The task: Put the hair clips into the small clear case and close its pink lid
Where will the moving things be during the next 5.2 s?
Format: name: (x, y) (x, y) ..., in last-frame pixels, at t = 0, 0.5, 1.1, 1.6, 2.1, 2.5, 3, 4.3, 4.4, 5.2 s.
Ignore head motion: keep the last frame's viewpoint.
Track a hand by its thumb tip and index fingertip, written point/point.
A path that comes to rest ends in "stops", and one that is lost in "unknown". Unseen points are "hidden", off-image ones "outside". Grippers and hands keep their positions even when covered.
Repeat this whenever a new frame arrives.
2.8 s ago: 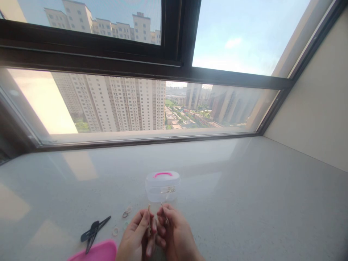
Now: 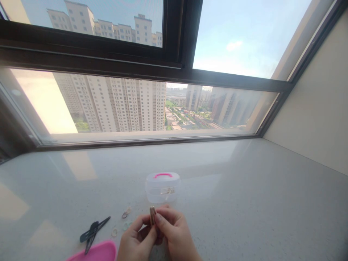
gold hair clip: (152, 217) (150, 216) (150, 214) (151, 212) stops
gold hair clip: (154, 215) (154, 215) (154, 214) (156, 212) (159, 207) (158, 209) (155, 211) stops
left hand: (163, 223)/(160, 222) (162, 221)/(159, 220) (160, 220)/(159, 215) (159, 220)/(159, 209) (154, 216)/(156, 209) (153, 215)/(154, 211) (154, 217)/(155, 210) (154, 217)/(154, 213) stops
right hand: (155, 215)/(150, 219) (156, 217)/(151, 219) (156, 218)/(150, 214) (156, 216)/(154, 219) (159, 209)/(156, 212) (159, 211)/(156, 215) (157, 212)/(153, 215) (157, 214)/(153, 218) (156, 214)/(153, 219) (156, 215)/(153, 222)

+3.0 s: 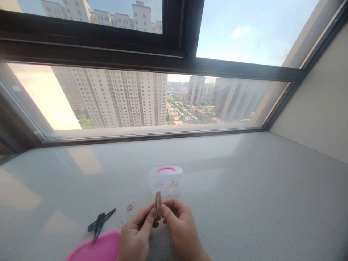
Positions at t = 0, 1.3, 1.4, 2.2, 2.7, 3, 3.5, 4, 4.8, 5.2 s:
gold hair clip: (159, 204) (159, 204) (159, 204) (159, 206) (161, 207) (160, 208) (159, 209) (163, 205) (166, 200) (164, 199)
left hand: (158, 210)/(159, 203) (158, 209)/(159, 205) (159, 209)/(159, 206) (159, 210)/(159, 205) (161, 211)/(162, 207) (161, 211)/(161, 207) (160, 210)/(159, 207) (164, 215)/(165, 209) (154, 207)/(154, 205) (156, 207)/(156, 207)
right hand: (161, 205)/(157, 208) (161, 207)/(158, 210) (160, 207)/(157, 211) (160, 208)/(158, 214) (161, 206)/(159, 212) (161, 208)/(158, 214) (159, 209)/(157, 217) (164, 203)/(162, 211) (167, 199)/(166, 206) (161, 204)/(163, 207)

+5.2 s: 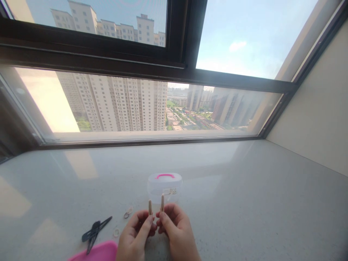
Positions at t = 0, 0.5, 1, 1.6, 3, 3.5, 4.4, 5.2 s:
gold hair clip: (151, 210) (150, 212) (150, 211) (148, 210) (151, 210) (146, 207) (155, 210) (154, 200)
gold hair clip: (162, 207) (160, 207) (161, 207) (159, 209) (159, 210) (161, 206) (160, 210) (167, 200)
left hand: (154, 216)/(153, 216) (155, 218)/(152, 216) (155, 216)/(153, 212) (156, 218)/(153, 214) (157, 218)/(153, 210) (154, 216)/(150, 207) (157, 220)/(156, 209) (154, 205)/(153, 207)
right hand: (159, 212)/(160, 216) (156, 218)/(159, 214) (156, 218)/(160, 216) (155, 219)/(158, 218) (156, 220)/(159, 218) (160, 215)/(161, 214) (158, 217)/(155, 215) (165, 203)/(163, 208)

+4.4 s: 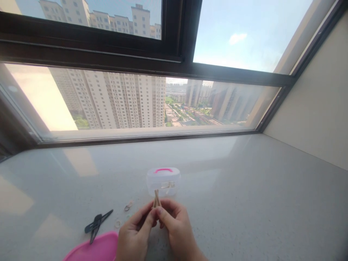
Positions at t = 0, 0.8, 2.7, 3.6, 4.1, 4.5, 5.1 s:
gold hair clip: (155, 202) (154, 193) hidden hidden hidden hidden hidden
gold hair clip: (159, 202) (166, 193) hidden hidden hidden hidden hidden
black snap hair clip: (100, 220) (100, 220) (100, 223) (134, 215) (157, 210) (161, 204) (159, 210)
black snap hair clip: (95, 228) (95, 228) (95, 228) (95, 228) (95, 228) (95, 228) (113, 203)
left hand: (156, 211)/(155, 201) (154, 198)/(152, 200) (85, 237)/(97, 222) unknown
right hand: (157, 209)/(155, 207) (164, 195)/(162, 201) (170, 195)/(165, 199) (171, 196)/(167, 199) (153, 208)/(149, 209) (158, 201)/(157, 207) (155, 205)/(154, 209)

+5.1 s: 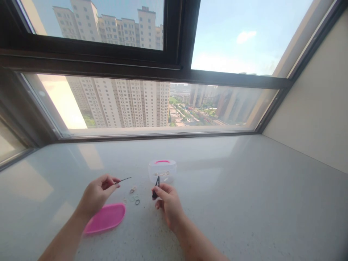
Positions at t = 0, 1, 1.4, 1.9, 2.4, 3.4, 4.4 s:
black snap hair clip: (156, 188) (165, 190) (164, 189) (158, 192) (159, 193) (166, 198) (161, 197)
black snap hair clip: (123, 181) (153, 218) (153, 208) (146, 195) (148, 185) (157, 192) (157, 187)
left hand: (118, 184)/(112, 191) (163, 206)/(162, 207) (157, 195)/(156, 187) (155, 194)/(153, 196) (155, 195)/(154, 193) (160, 208)/(162, 201) (161, 204)/(161, 204)
right hand: (154, 187)/(153, 191) (164, 188)/(163, 188) (163, 190)/(162, 188) (157, 193)/(155, 191) (157, 204)/(155, 198) (163, 208)/(160, 215) (160, 209)/(156, 206)

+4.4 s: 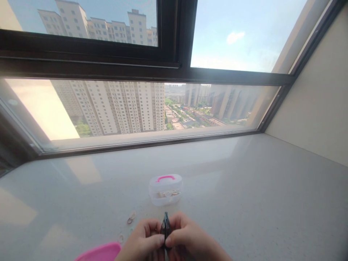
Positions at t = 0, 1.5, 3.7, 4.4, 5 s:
black snap hair clip: (167, 228) (169, 222) (171, 216) stops
black snap hair clip: (164, 229) (163, 221) (164, 215) stops
left hand: (168, 239)/(167, 237) (166, 226)/(167, 235) (169, 223)/(170, 229) (169, 219)/(168, 231) (168, 221)/(168, 232)
right hand: (168, 247)/(163, 243) (170, 235)/(168, 245) (169, 226)/(171, 240) (170, 224)/(170, 236) (171, 227)/(174, 238)

